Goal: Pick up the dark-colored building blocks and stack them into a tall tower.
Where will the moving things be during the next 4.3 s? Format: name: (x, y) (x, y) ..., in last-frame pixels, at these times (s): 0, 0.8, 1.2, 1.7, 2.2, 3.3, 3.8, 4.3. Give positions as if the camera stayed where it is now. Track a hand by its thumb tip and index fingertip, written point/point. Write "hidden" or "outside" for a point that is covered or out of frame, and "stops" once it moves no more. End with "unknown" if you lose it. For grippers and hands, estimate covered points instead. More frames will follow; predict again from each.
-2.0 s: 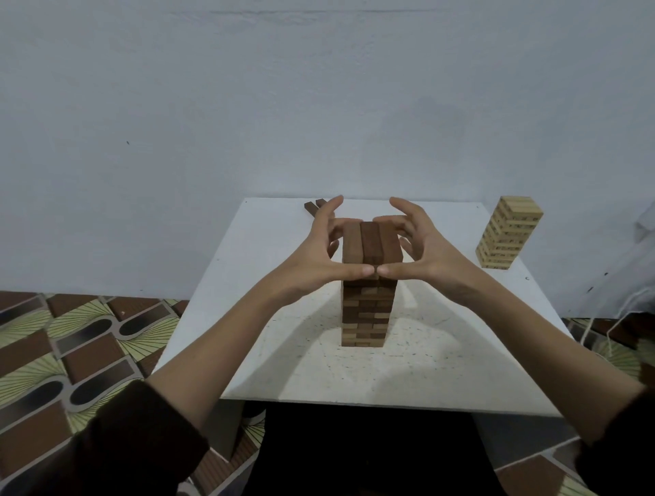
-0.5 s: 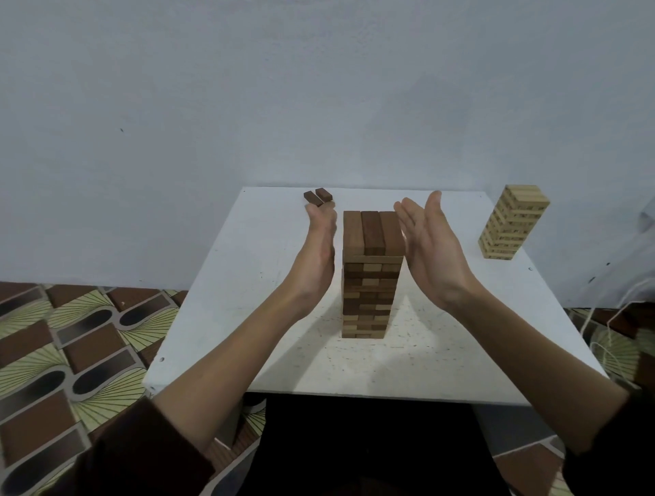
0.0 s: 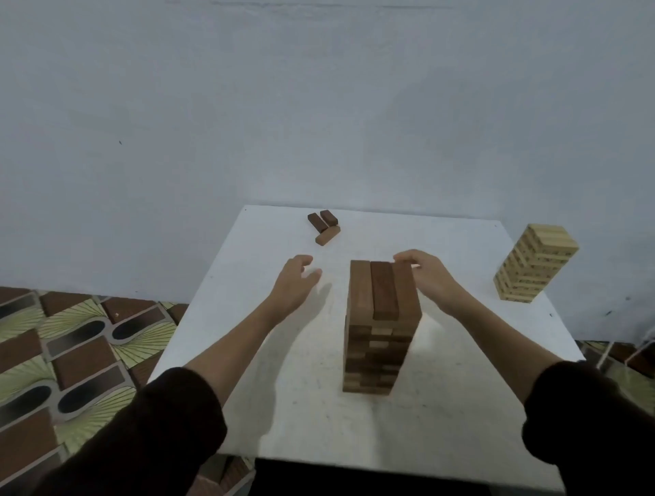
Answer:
dark brown wooden block: (317, 222) hidden hidden (351, 254) (343, 259) (356, 273) (368, 219) (389, 261)
reddish brown wooden block: (329, 217) (329, 214) (328, 223) (355, 250) (351, 253) (356, 263) (368, 209) (389, 245)
tan brown wooden block: (327, 235) (327, 232) (346, 243) (364, 247) (358, 244) (355, 254) (367, 198) (387, 233)
left hand: (319, 270)/(312, 257) (317, 227)/(326, 214) (324, 236)/(326, 225) (345, 260)/(354, 245) (333, 265)/(331, 235) (352, 284)/(345, 240) (361, 228)/(348, 172) (378, 272)/(361, 192)
right hand: (398, 268)/(392, 260) (351, 244)/(328, 228) (367, 254)/(342, 253) (375, 256)/(366, 252) (348, 270)/(366, 231) (359, 281)/(361, 236) (373, 233)/(386, 176) (397, 281)/(408, 197)

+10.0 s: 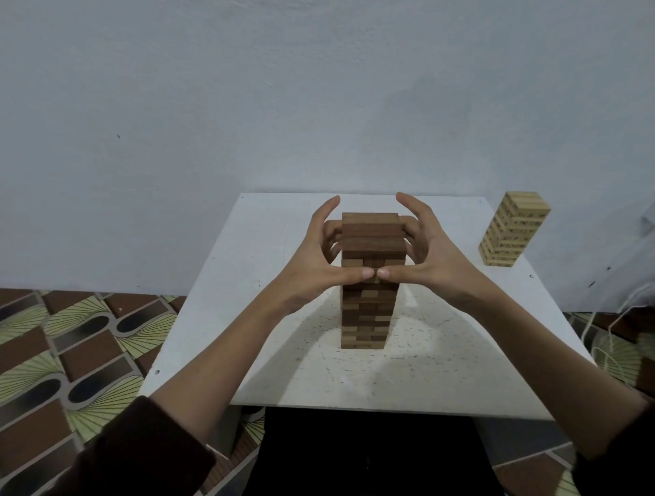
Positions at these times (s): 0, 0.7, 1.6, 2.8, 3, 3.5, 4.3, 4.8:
left hand: (368, 275)/(340, 203) (330, 223)/(346, 222) (371, 286)/(337, 211) (361, 342)/(340, 268) (362, 352)/(347, 277) (361, 351)/(346, 281) (363, 349)/(344, 277) (359, 340)/(341, 270)
right hand: (374, 273)/(392, 196) (421, 222)/(363, 225) (377, 285)/(394, 208) (373, 344)/(382, 272) (367, 353)/(375, 280) (365, 350)/(372, 275) (362, 348)/(371, 276) (359, 338)/(369, 269)

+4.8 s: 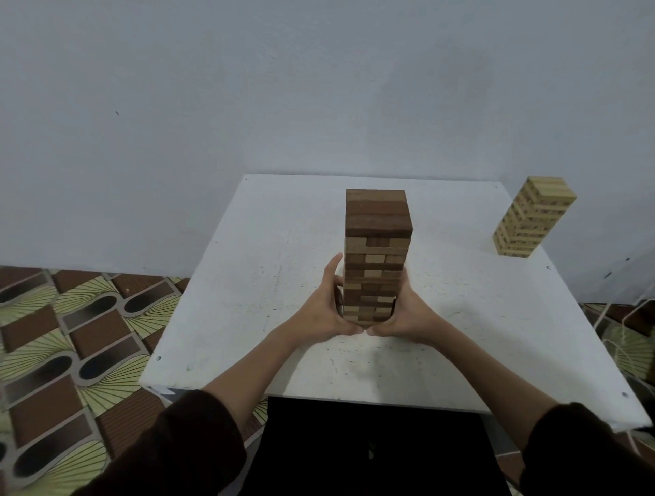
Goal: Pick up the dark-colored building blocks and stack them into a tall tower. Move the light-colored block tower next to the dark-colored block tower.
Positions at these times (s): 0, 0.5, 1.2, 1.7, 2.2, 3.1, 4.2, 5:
dark wooden block tower: (375, 268) (353, 224) (338, 190) stops
light wooden block tower: (533, 217) (533, 217) (533, 217) (533, 217) (533, 217) (533, 217) (461, 215) (422, 212)
dark brown wooden block: (379, 223) (354, 183) (337, 149) stops
reddish brown wooden block: (378, 208) (354, 171) (337, 140) stops
tan brown wooden block: (377, 195) (354, 161) (338, 133) stops
left hand: (365, 331)/(347, 258) (348, 286)/(338, 223) (336, 249)/(327, 196) (335, 253)/(317, 201) (342, 281)/(343, 264) (508, 260)/(483, 219) (445, 252)/(430, 213) (405, 246)/(395, 214)
right hand: (364, 328)/(377, 258) (349, 285)/(360, 226) (338, 250)/(345, 200) (339, 254)/(356, 199) (412, 262)/(414, 250) (519, 263)/(529, 229) (453, 252)/(456, 219) (416, 250)/(418, 214)

